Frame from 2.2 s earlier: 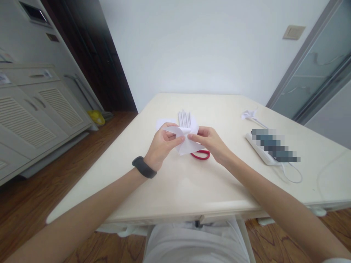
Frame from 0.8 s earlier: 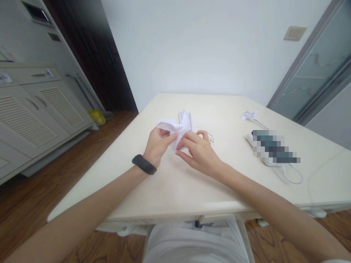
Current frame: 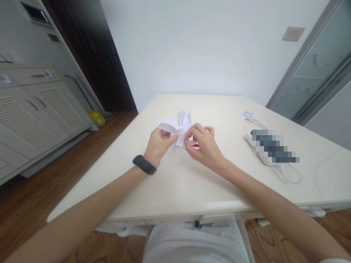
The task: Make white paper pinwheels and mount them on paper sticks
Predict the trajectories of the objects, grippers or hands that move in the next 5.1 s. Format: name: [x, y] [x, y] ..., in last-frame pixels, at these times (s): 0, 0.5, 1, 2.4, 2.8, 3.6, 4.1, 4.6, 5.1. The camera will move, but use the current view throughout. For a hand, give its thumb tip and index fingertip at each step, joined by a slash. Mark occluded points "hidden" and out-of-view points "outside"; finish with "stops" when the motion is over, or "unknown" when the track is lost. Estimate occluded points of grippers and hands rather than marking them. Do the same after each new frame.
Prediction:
left hand: [180, 136]/[177, 131] [185, 140]/[180, 134] [185, 139]/[178, 133] [185, 138]/[182, 133] [185, 138]/[181, 132] [186, 140]/[179, 134] [185, 139]/[180, 133] [184, 138]/[179, 131] [186, 141]/[180, 133]
right hand: [189, 142]/[187, 142] [190, 139]/[189, 141] [192, 138]/[191, 140] [191, 138]/[190, 140] [191, 137]/[191, 140] [188, 141]/[191, 138] [189, 142]/[193, 137] [215, 124]/[215, 122] [212, 137]/[211, 139]

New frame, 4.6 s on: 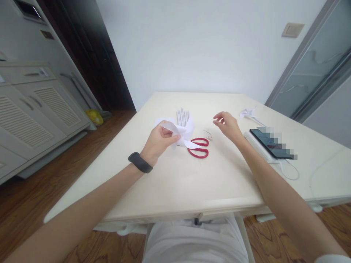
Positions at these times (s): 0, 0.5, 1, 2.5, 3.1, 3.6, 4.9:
white paper pinwheel head: [181, 135] [183, 137] [184, 138] [184, 147] stops
small pin: hidden hidden [208, 138] [185, 141] [186, 141] [185, 143] [182, 144]
left hand: [182, 136]/[177, 129] [184, 139]/[178, 131] [186, 141]/[180, 135] [187, 145]/[189, 143] [187, 145]/[190, 144] [186, 145]/[189, 145] [186, 145]/[187, 139]
right hand: [214, 122]/[213, 120] [210, 135]/[210, 137] [211, 138]/[211, 140] [190, 141]/[189, 142] [189, 142]/[189, 142] [189, 143]/[188, 145] [186, 143]/[187, 146]

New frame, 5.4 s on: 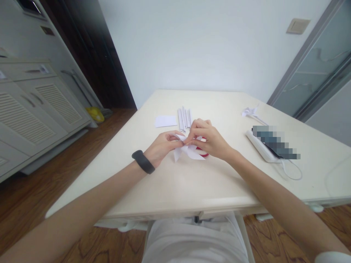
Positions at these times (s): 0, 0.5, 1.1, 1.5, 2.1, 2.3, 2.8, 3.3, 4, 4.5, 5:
white paper pinwheel head: [185, 147] [185, 147] [185, 147] [186, 147] [185, 147] [185, 147] [182, 138] [182, 133] [184, 134] stops
left hand: [186, 144]/[187, 138] [185, 144]/[187, 138] [185, 144]/[187, 138] [185, 145]/[187, 138] [185, 145]/[187, 138] [185, 144]/[187, 137] [182, 135]/[184, 129] [179, 133]/[182, 128] [181, 136]/[180, 129] [182, 137]/[181, 131] [184, 137]/[184, 130]
right hand: [189, 141]/[188, 145] [188, 142]/[187, 144] [188, 143]/[188, 146] [189, 142]/[186, 146] [189, 144]/[188, 146] [188, 144]/[185, 147] [189, 140]/[185, 143] [192, 134]/[187, 136] [192, 132]/[192, 133] [193, 134]/[193, 134] [191, 134]/[191, 136]

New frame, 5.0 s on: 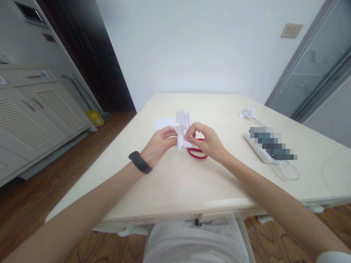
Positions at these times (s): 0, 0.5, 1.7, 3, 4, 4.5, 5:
white paper pinwheel head: [183, 139] [181, 135] [179, 133] [168, 124] [168, 121] [168, 120] [165, 119]
left hand: [182, 140]/[182, 133] [182, 138]/[182, 130] [182, 136]/[181, 131] [171, 128]/[167, 122] [169, 125]/[168, 119] stops
right hand: [189, 137]/[189, 139] [192, 132]/[191, 131] [200, 122]/[196, 125] [198, 134]/[194, 132] [187, 140]/[183, 138] [188, 136]/[184, 136] [189, 135]/[187, 140]

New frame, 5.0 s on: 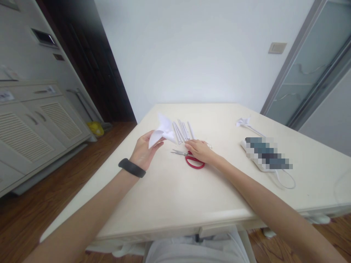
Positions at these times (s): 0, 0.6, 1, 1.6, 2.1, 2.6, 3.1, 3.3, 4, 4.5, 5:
white paper pinwheel head: [163, 131] [163, 133] [166, 135] [162, 131] [166, 134] [167, 135] [178, 139] [179, 141] [188, 136] [192, 132] [193, 131]
rolled white paper stick: [183, 133] [185, 131] [194, 128] [190, 132] [193, 125] [168, 138] [179, 161] [179, 160] [183, 154] [181, 161] [177, 176]
left hand: [165, 136]/[165, 133] [164, 137]/[166, 135] [166, 141]/[168, 136] [163, 137]/[163, 134] [167, 139]/[168, 137] [167, 139]/[169, 138] [175, 145]/[175, 142] [176, 145]/[176, 143] [179, 146]/[182, 142] [175, 141]/[171, 140] [183, 148]/[179, 143]
right hand: [187, 145]/[186, 150] [199, 133]/[193, 137] [212, 125]/[202, 128] [206, 138]/[204, 133] [209, 135]/[207, 136] [196, 145]/[193, 146] [187, 140]/[187, 142] [184, 143]/[184, 144] [195, 135]/[194, 137] [198, 132]/[196, 134] [198, 132]/[197, 134]

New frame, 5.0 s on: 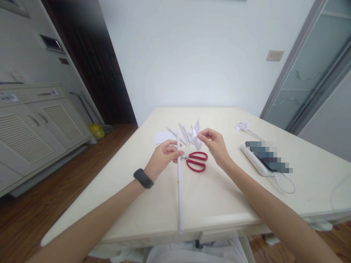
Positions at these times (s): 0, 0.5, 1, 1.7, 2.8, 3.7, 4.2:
white paper pinwheel head: [195, 135] [194, 137] [194, 137] [189, 143] [183, 138] [171, 129] [175, 113]
rolled white paper stick: [179, 179] [181, 186] [181, 186] [180, 190] [182, 189] [178, 176] [182, 152]
left hand: [185, 152]/[181, 147] [189, 161]/[185, 153] [189, 161]/[184, 153] [190, 163]/[184, 156] [189, 158]/[188, 158] [177, 144]/[182, 146] [185, 153]/[189, 151]
right hand: [200, 136]/[199, 138] [197, 137]/[198, 141] [198, 138]/[198, 141] [194, 141]/[194, 144] [200, 134]/[206, 140] [183, 181]/[181, 184] [184, 160]/[185, 163]

